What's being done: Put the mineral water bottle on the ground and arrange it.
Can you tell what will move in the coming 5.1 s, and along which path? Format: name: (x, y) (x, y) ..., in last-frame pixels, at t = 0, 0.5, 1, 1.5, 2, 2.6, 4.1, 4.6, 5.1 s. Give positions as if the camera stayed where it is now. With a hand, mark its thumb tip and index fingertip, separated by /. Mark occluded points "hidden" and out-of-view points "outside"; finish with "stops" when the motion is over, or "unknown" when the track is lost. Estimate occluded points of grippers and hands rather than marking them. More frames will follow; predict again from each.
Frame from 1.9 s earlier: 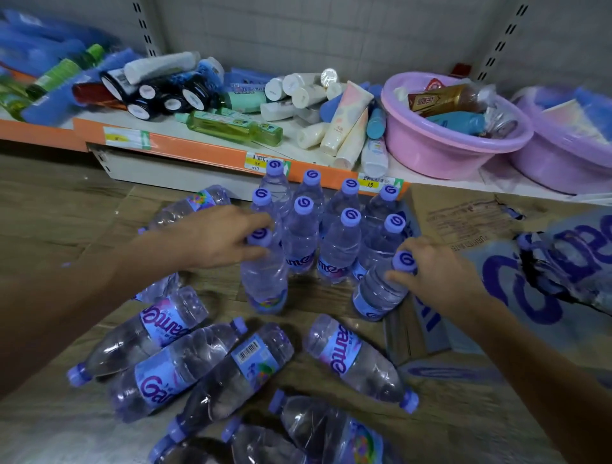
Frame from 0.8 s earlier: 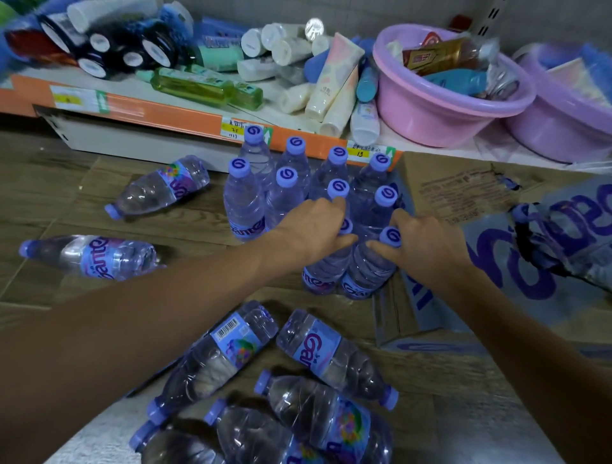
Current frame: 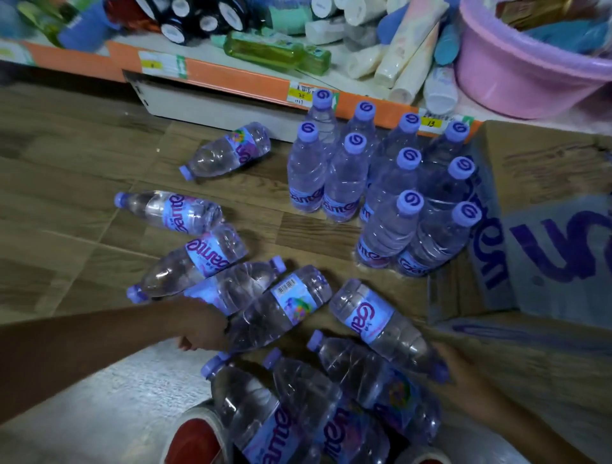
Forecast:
clear water bottle with blue cap: (277, 309) (283, 275) (288, 217) (296, 212) (299, 211) stops
clear water bottle with blue cap: (385, 330) (386, 323) (339, 269) (330, 222) (336, 220) (344, 210) stops
clear water bottle with blue cap: (189, 263) (189, 263) (189, 263) (189, 263) (189, 263) (189, 263) (218, 165) (242, 158) (251, 160)
clear water bottle with blue cap: (234, 285) (234, 285) (234, 285) (234, 285) (234, 285) (234, 285) hidden (273, 112) (278, 116)
left hand: (226, 348)/(202, 354) (252, 283)/(244, 278) (302, 176)/(284, 169) (319, 173)/(300, 167) (318, 174)/(297, 165) (241, 196)/(235, 202) (235, 153)/(231, 134) (256, 133)/(257, 107) (264, 137)/(264, 109)
right hand: (408, 396)/(398, 341) (422, 370)/(430, 337) (354, 245)/(362, 233) (335, 196)/(343, 174) (339, 196)/(340, 177) (296, 241)/(293, 238) unknown

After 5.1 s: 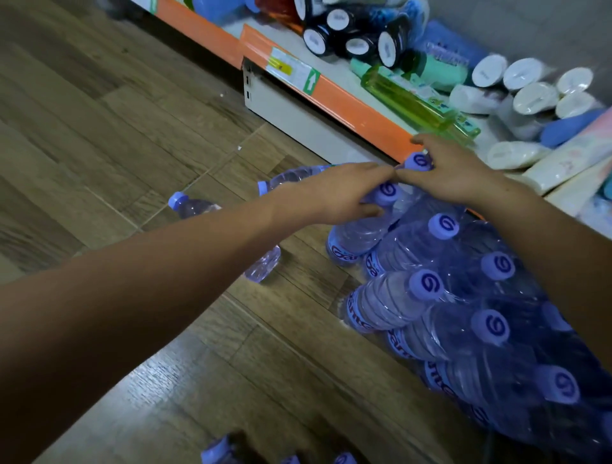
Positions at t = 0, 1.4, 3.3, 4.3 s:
clear water bottle with blue cap: (220, 453) (220, 453) outside (397, 339)
clear water bottle with blue cap: (228, 234) hidden (110, 405) (379, 388)
left hand: (384, 206)/(396, 174) outside/(520, 463) (100, 346)/(83, 366) (378, 412)/(415, 330)
right hand: (390, 172)/(406, 138) outside (249, 456)/(268, 440) (453, 421)/(487, 414)

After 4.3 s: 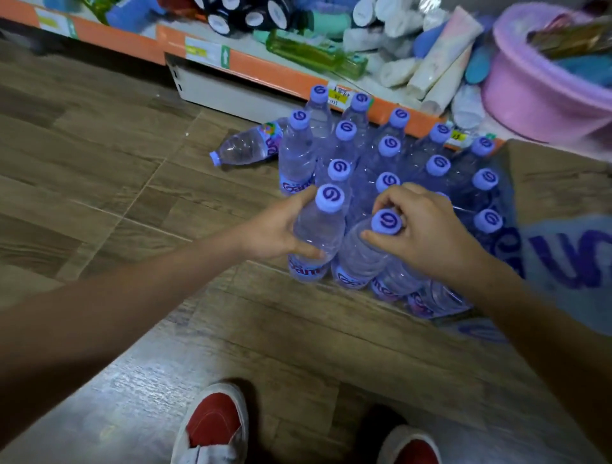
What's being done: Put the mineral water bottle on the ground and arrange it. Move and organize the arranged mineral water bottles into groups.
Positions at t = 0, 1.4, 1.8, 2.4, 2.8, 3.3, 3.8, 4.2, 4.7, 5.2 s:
clear water bottle with blue cap: (364, 252) (361, 248) (358, 237) (367, 245) (362, 247) (364, 248) (362, 248) (365, 248) (373, 260) (373, 260)
clear water bottle with blue cap: (251, 145) (251, 145) (255, 138) (248, 148) (243, 178) (290, 184) (290, 184) (290, 181) (294, 186) (294, 186)
left hand: (325, 256)/(334, 195) (308, 257)/(313, 219) (239, 162)/(217, 143) (240, 171)/(226, 160) (251, 175)/(230, 170) (300, 182)/(282, 169) (299, 178)/(287, 151) (300, 180)/(282, 147) (550, 199)/(561, 192) (489, 267)/(460, 215)
right hand: (362, 232)/(379, 218) (360, 259)/(374, 221) (357, 239)/(368, 207) (365, 271)/(377, 236) (361, 264)/(375, 230) (360, 253)/(374, 219) (359, 255)/(373, 223) (364, 259)/(374, 219) outside (493, 296)/(500, 245)

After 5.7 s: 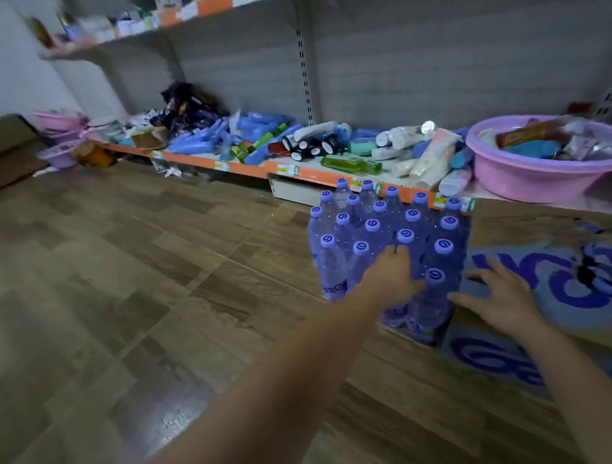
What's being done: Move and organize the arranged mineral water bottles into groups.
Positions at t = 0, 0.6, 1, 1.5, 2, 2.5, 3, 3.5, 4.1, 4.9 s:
clear water bottle with blue cap: (428, 306) (428, 306) (425, 305) (419, 319) (517, 397) (537, 407) (540, 399) (543, 393) (530, 390) (531, 386)
clear water bottle with blue cap: (397, 306) (395, 291) (395, 293) (384, 315) (442, 359) (478, 369) (476, 363) (470, 362) (463, 356) (470, 358)
left hand: (420, 283)/(404, 258) (398, 277)/(390, 255) (405, 284)/(393, 259) (390, 302)/(385, 290) (453, 353)/(458, 325) (498, 378)/(496, 341) (506, 383)/(470, 336) (468, 371)/(467, 333) (479, 371)/(459, 325) (391, 293)/(379, 280)
right hand: (446, 294)/(464, 275) (426, 302)/(450, 276) (414, 293)/(446, 283) (409, 311)/(431, 285) (533, 400)/(547, 375) (541, 407)/(552, 372) (526, 398)/(562, 367) (545, 402)/(571, 366) (529, 397)/(545, 358) (474, 327)/(487, 304)

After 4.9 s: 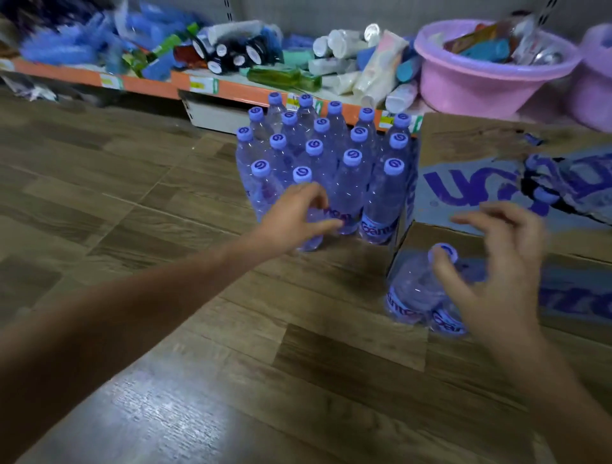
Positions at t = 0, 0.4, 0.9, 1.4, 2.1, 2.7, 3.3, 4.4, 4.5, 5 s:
clear water bottle with blue cap: (348, 194) (348, 194) (348, 194) (348, 194) (348, 194) (348, 194) (351, 193) outside outside outside
clear water bottle with blue cap: (383, 203) (383, 203) (383, 203) (383, 203) (383, 203) (383, 203) (380, 199) outside outside outside
clear water bottle with blue cap: (306, 210) (306, 209) (321, 298) outside (594, 328) (602, 328) stops
clear water bottle with blue cap: (265, 193) (268, 201) (268, 255) (539, 378) (551, 323) (547, 305) stops
left hand: (340, 222)/(325, 208) (284, 196)/(265, 176) (282, 272)/(263, 246) (578, 398)/(545, 345) (572, 328)/(567, 296) (362, 179)/(342, 163) (365, 183)/(356, 164) outside outside outside
right hand: (438, 247)/(450, 220) (285, 203)/(310, 175) (311, 309)/(336, 273) outside (600, 333)/outside (562, 211)/(579, 196) (362, 181)/(404, 167) outside outside outside

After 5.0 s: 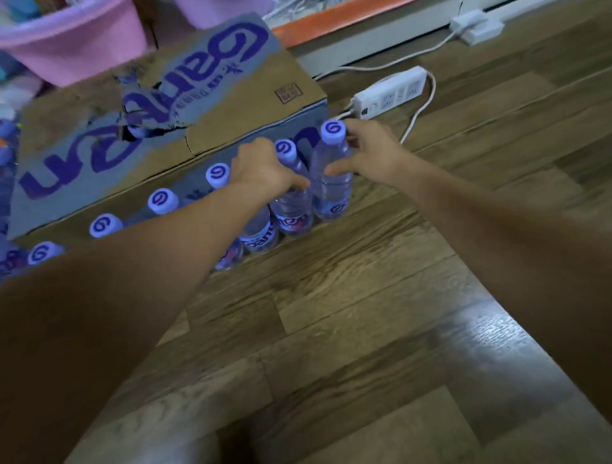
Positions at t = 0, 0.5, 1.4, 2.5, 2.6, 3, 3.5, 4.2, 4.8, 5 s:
clear water bottle with blue cap: (292, 191) (289, 197) hidden hidden (305, 188) stops
clear water bottle with blue cap: (332, 174) (324, 170) hidden hidden hidden (301, 179) stops
clear water bottle with blue cap: outside outside outside outside outside (65, 359) (105, 335) (115, 327) stops
clear water bottle with blue cap: outside outside outside outside outside (97, 373) (159, 307) (160, 298) stops
left hand: (313, 181)/(275, 167) (305, 185)/(268, 143) outside outside outside (62, 369)/(50, 332) (114, 352)/(96, 297) (113, 337)/(86, 293) stops
right hand: (324, 172)/(325, 137) (311, 164)/(322, 137) outside outside outside (85, 386)/(45, 354) (134, 323)/(132, 269) (145, 315)/(124, 270) (137, 318)/(131, 268) (136, 321)/(132, 265)

